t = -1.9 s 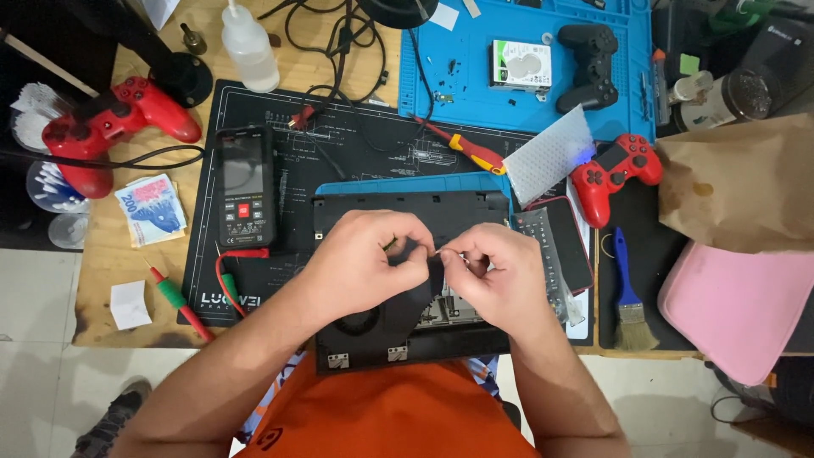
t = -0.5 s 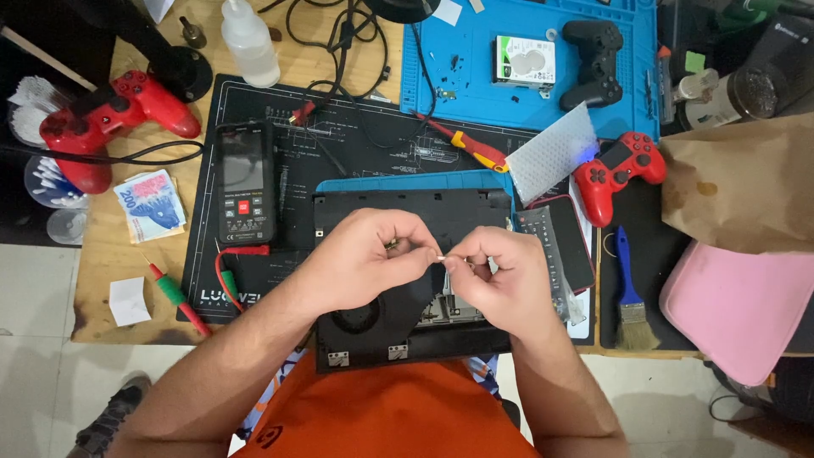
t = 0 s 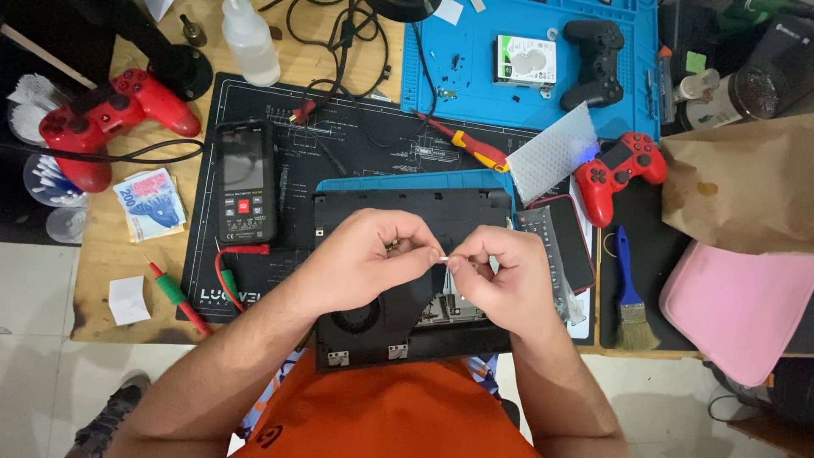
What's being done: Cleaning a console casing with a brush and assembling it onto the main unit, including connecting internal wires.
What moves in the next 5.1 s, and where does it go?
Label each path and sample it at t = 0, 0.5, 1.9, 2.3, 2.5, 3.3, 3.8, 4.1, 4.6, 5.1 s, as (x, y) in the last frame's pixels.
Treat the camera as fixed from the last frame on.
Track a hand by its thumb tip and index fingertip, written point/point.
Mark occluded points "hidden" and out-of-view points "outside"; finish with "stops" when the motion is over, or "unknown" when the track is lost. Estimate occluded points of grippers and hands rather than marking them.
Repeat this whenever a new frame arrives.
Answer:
thin white ribbon cable: (445, 258) (448, 257) (443, 259) (452, 255) (452, 256) (457, 259) (454, 263) (456, 269) stops
tiny green and gold circuit board: (392, 247) hidden (406, 250) (392, 249) (393, 249) (398, 255) (400, 263) (398, 270) (399, 279) (402, 281)
left hand: (432, 250)/(440, 265) (435, 253)/(439, 256) (431, 254)/(432, 265) (430, 254)/(444, 255) (436, 261)/(447, 254) (447, 258)/(452, 258) (449, 266)/(454, 270) (451, 271)/(457, 273) (447, 279)/(453, 279) (443, 274)/(453, 277)
right hand: (452, 259)/(456, 276) (449, 256)/(452, 272) (446, 257)/(450, 274) (455, 252)/(460, 273) (456, 250)/(460, 271) (457, 264)/(451, 283) (454, 269)/(453, 257) (454, 274)/(456, 264) (458, 277)/(459, 267) (460, 268)/(460, 266)

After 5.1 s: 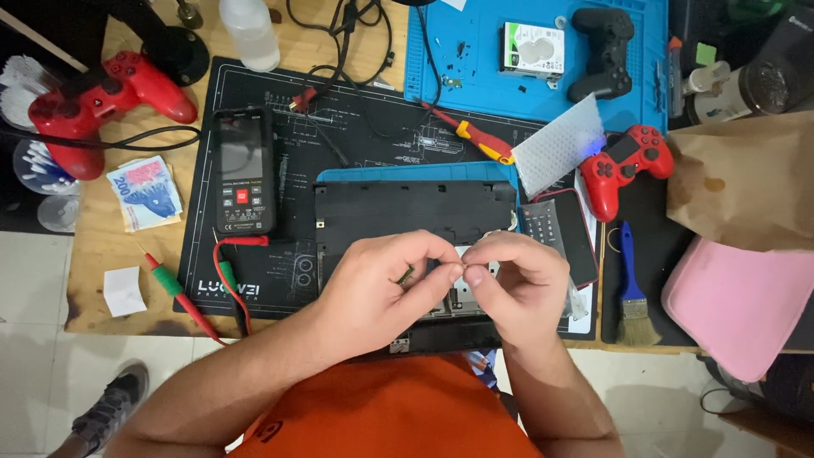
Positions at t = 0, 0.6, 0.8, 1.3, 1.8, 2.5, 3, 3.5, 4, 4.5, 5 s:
left hand: (448, 269)/(458, 272) (450, 265)/(458, 267) (449, 263)/(459, 265) (450, 265)/(456, 265) (447, 268)/(453, 272) (441, 262)/(443, 265) (442, 266)/(444, 270) (442, 261)/(443, 268) (443, 260)/(444, 267) (443, 259)/(441, 267) (444, 266)/(438, 274)

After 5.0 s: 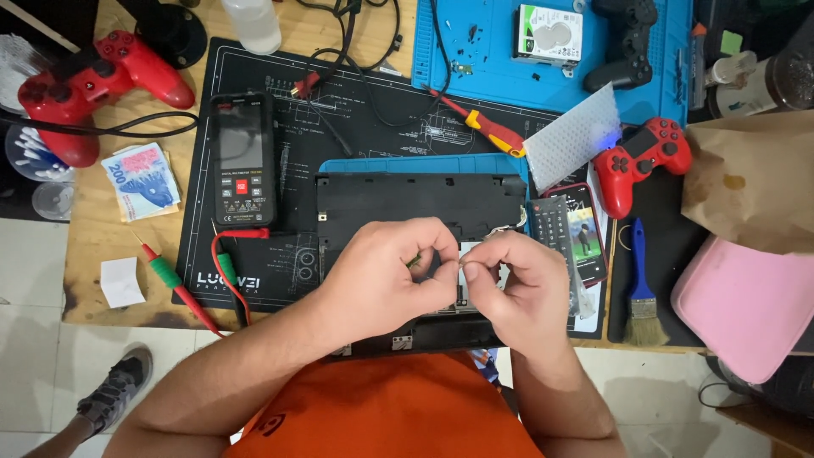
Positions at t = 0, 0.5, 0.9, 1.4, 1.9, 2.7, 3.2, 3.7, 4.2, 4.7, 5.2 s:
thin white ribbon cable: (460, 261) (461, 263) (461, 263) (460, 264) (457, 264) (451, 269) (462, 247) (453, 246) (455, 244) (456, 245) (461, 251)
tiny green and gold circuit board: (415, 261) (412, 260) (414, 262) (413, 262) (410, 255) (424, 238) (432, 229) (442, 242) (445, 243) stops
left hand: (451, 266)/(446, 274) (452, 267)/(448, 275) (453, 268)/(449, 276) (455, 270)/(450, 278) (452, 264)/(448, 270) (400, 243)/(439, 230) (425, 236)/(436, 219) (438, 249)/(435, 228) (437, 252)/(431, 231) (442, 257)/(435, 228) (446, 260)/(438, 235)
right hand: (469, 256)/(464, 271) (468, 260)/(463, 270) (468, 260)/(464, 270) (467, 261)/(462, 271) (462, 266)/(461, 262) (471, 260)/(466, 257) (472, 244)/(468, 244) (461, 246)/(457, 247) (455, 242)/(452, 244) (458, 242)/(454, 245) (460, 247)/(457, 255)

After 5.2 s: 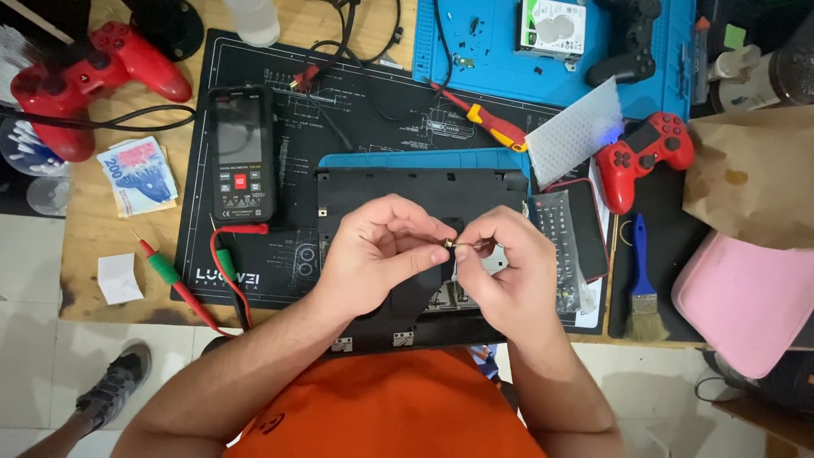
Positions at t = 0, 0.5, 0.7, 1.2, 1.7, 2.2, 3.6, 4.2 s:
thin white ribbon cable: (463, 246) (463, 246) (462, 244) (462, 244) (460, 241) (482, 242) (525, 309) (518, 316)
tiny green and gold circuit board: (449, 243) (449, 245) (449, 243) (448, 243) (449, 240) (448, 242) hidden (500, 283)
left hand: (448, 255)/(440, 230) (450, 257)/(441, 232) (450, 256)/(442, 232) (449, 253)/(444, 239) (448, 249)/(443, 237) (446, 256)/(444, 235) (502, 312)/(518, 308) (495, 304)/(516, 302)
right hand: (463, 242)/(460, 249) (461, 242)/(457, 249) (462, 241)/(460, 248) (461, 239)/(457, 248) (461, 240)/(456, 241) (491, 262)/(487, 253) (524, 320)/(530, 315) (503, 337)/(512, 333)

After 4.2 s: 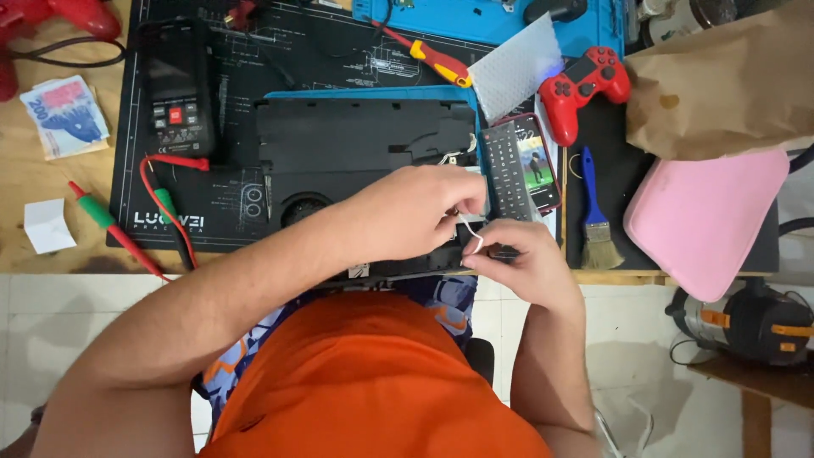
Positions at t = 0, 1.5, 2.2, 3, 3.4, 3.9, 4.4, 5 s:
thin white ribbon cable: (472, 233) (466, 246) (453, 251) stops
tiny green and gold circuit board: (458, 216) hidden (464, 266) stops
left hand: (448, 221)/(467, 215) (462, 241)/(459, 250) (415, 218)/(426, 204) stops
right hand: (460, 259)/(469, 253) (471, 250)/(471, 243) (456, 228)/(454, 235) (457, 235)/(459, 236) (456, 235)/(457, 235) stops

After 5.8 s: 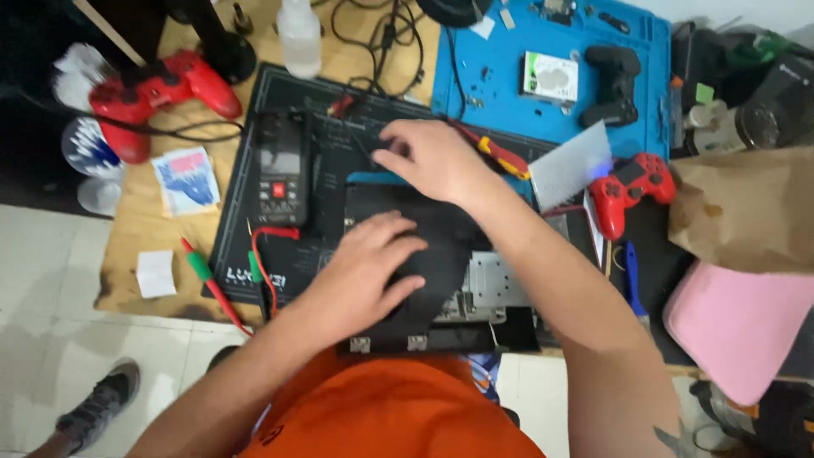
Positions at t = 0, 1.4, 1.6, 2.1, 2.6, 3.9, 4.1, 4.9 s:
black power cord with plug: (365, 150) (371, 171) (369, 172) (375, 172) (372, 172) (366, 176) stops
right hand: (378, 153)/(380, 139) (372, 165)/(362, 157) (370, 166)/(360, 157) (376, 164)/(367, 157) (368, 165)/(363, 158) (365, 168)/(360, 175) (364, 169)/(360, 178) (357, 168)/(391, 183)

